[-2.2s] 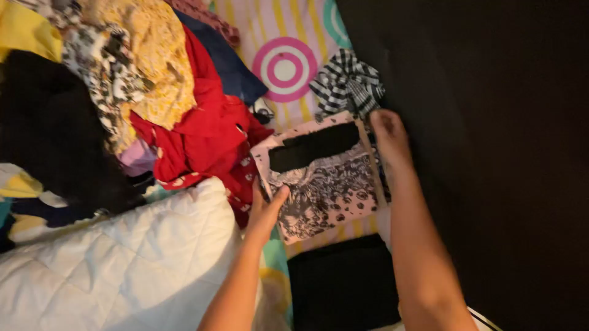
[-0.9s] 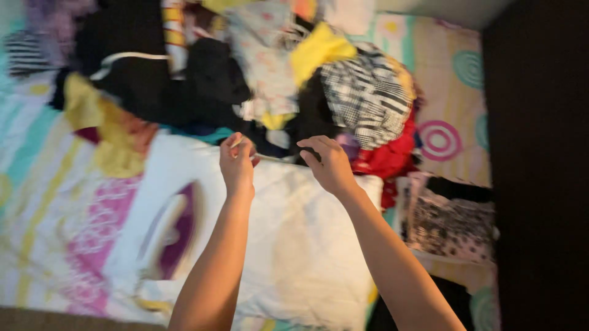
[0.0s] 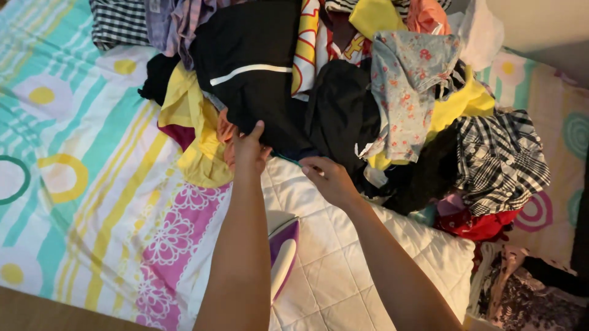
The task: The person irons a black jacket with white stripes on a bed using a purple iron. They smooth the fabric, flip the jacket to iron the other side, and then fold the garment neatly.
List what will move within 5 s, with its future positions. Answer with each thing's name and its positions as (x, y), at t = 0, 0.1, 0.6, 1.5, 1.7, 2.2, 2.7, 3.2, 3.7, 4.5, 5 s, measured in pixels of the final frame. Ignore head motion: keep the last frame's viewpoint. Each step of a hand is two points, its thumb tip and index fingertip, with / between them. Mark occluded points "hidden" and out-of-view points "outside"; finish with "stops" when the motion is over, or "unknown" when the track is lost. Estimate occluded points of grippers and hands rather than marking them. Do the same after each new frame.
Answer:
black jacket with white stripes: (253, 69) (252, 70) (397, 122) (530, 199) (465, 230) (427, 240) (490, 275) (503, 273) (573, 272) (402, 265) (382, 251)
purple and white iron: (282, 257) (282, 257) (282, 257) (282, 257) (282, 257) (282, 257) (282, 257) (282, 257) (282, 257) (282, 257) (314, 300)
left hand: (260, 123)/(247, 118) (255, 114)/(234, 103) (405, 213)/(431, 196) (515, 153)/(503, 112) (460, 280)/(454, 267) (386, 280)/(365, 271) (348, 235)/(345, 204) (360, 225)/(386, 194) (427, 183)/(421, 150) (300, 240)/(273, 213) (313, 285)/(301, 245)
right hand: (305, 170)/(304, 163) (313, 167)/(308, 160) (432, 185)/(460, 144) (548, 266)/(574, 252) (550, 279)/(507, 252) (459, 264)/(445, 247) outside/(587, 294) (566, 316)/(549, 279) outside outside outside

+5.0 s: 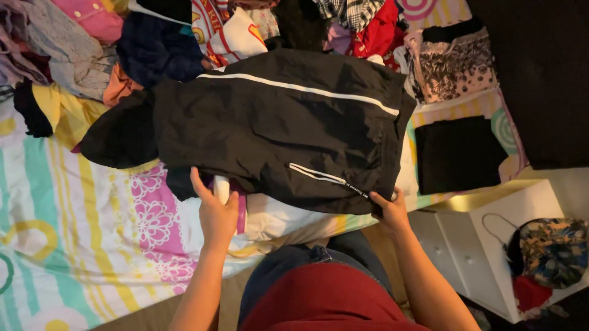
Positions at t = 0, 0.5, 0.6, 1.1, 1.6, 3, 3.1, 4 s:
black jacket with white stripes: (281, 129) (286, 133) (285, 132) (272, 125) (275, 128) (282, 137) (286, 140) (287, 137)
purple and white iron: (225, 202) (198, 221) (180, 231) (129, 256) (152, 237) stops
left hand: (235, 194)/(192, 169) (207, 213)/(185, 201) (193, 220)/(171, 209) (157, 242)/(153, 233) (193, 199)/(164, 182) (329, 239)/(357, 199) (329, 245)/(349, 216) (207, 182)/(199, 153)
right hand: (372, 194)/(386, 186) (373, 179)/(389, 173) (376, 173)/(389, 167) (414, 148)/(418, 149) (442, 146)/(441, 147) (358, 162)/(350, 141) (346, 176)/(332, 161) (399, 172)/(393, 160)

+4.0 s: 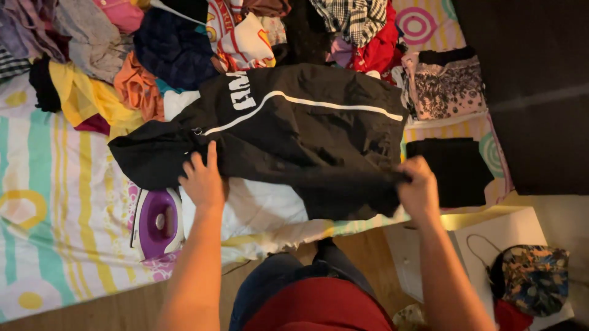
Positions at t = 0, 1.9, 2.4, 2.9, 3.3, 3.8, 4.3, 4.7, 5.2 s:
black jacket with white stripes: (299, 138) (265, 39) (303, 152) (299, 158) (295, 165) (296, 161) (290, 141) (293, 132) (296, 125)
left hand: (215, 174)/(211, 145) (309, 93)/(300, 41) (251, 178)/(234, 157) (223, 181)/(203, 185) (200, 174)/(164, 164) (176, 148)/(167, 142) (188, 175)/(182, 181) (201, 176)/(177, 168) (248, 164)/(251, 151)

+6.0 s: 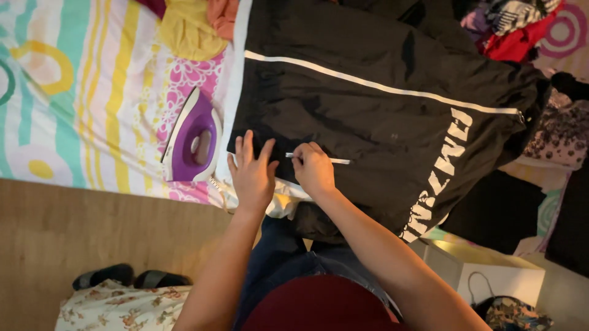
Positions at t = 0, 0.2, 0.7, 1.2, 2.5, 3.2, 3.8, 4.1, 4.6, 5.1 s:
purple and white iron: (193, 140) (193, 140) (193, 140) (193, 140) (180, 147) (361, 159) (318, 130) (262, 122) (340, 167) (385, 161)
left hand: (274, 164)/(270, 141) (276, 165)/(274, 142) (276, 171)/(271, 142) (261, 170)/(277, 143) (209, 159)/(190, 129) (362, 178)/(352, 156) (334, 136)/(323, 116) (274, 117)/(255, 110) (346, 187)/(344, 162) (383, 185)/(390, 161)
right hand: (293, 161)/(296, 157) (286, 161)/(294, 158) (281, 156)/(292, 158) (302, 157)/(307, 158) (354, 182)/(360, 156) (380, 211)/(403, 185) (375, 219)/(390, 189) (378, 221)/(382, 194) (377, 223)/(377, 201) (425, 213)/(431, 213)

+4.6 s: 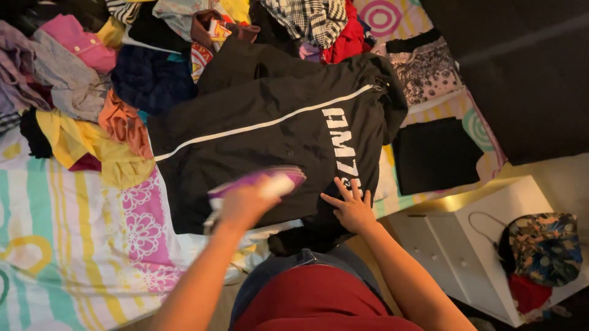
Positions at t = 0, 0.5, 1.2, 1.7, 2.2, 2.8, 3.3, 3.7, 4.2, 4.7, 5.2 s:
black jacket with white stripes: (271, 143) (271, 143) (269, 138) (271, 129) (276, 127) (283, 125) (277, 127) (279, 128) (276, 133) (296, 133) (296, 130)
purple and white iron: (258, 188) (286, 164) (284, 148) (295, 121) (310, 129) (310, 128) (308, 127) (319, 126) (312, 130) (238, 165) (274, 180)
left hand: (276, 201)/(263, 183) (301, 181)/(295, 161) (295, 149)/(284, 137) (313, 120)/(295, 117) (323, 127)/(308, 117) (321, 123)/(303, 114) (319, 122)/(301, 115) (332, 122)/(314, 118) (332, 132)/(315, 125) (250, 162)/(234, 158) (283, 183)/(287, 166)
right hand: (336, 214)/(323, 196) (371, 181)/(380, 178) (374, 140)/(362, 147) (377, 116)/(373, 117) (385, 125)/(375, 125) (388, 122)/(393, 128) (379, 108)/(386, 111) (378, 148)/(377, 147) (379, 149)/(380, 151) (399, 144)/(393, 146) (334, 174)/(337, 148)

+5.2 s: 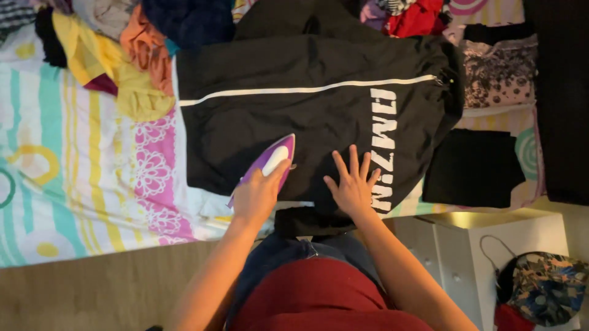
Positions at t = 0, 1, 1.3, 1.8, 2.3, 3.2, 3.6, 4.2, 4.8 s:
black jacket with white stripes: (313, 120) (313, 120) (313, 120) (313, 120) (313, 120) (312, 122) (315, 126) (303, 130) (304, 128)
purple and white iron: (267, 170) (203, 155) (262, 157) (243, 168) (166, 146) (178, 166) (178, 166) (169, 202) (255, 131)
left hand: (275, 176)/(283, 159) (219, 159)/(204, 139) (275, 165)/(285, 145) (257, 166)/(257, 141) (169, 146)/(146, 129) (211, 189)/(207, 152) (205, 185)/(217, 158) (194, 215)/(192, 180) (270, 137)/(268, 109)
right hand: (333, 176)/(343, 150) (340, 189)/(350, 154) (341, 194)/(350, 157) (340, 193)/(351, 157) (345, 196)/(355, 161) (402, 179)/(405, 177) (415, 182)/(430, 160) (385, 219)/(380, 186) (347, 161)/(345, 127)

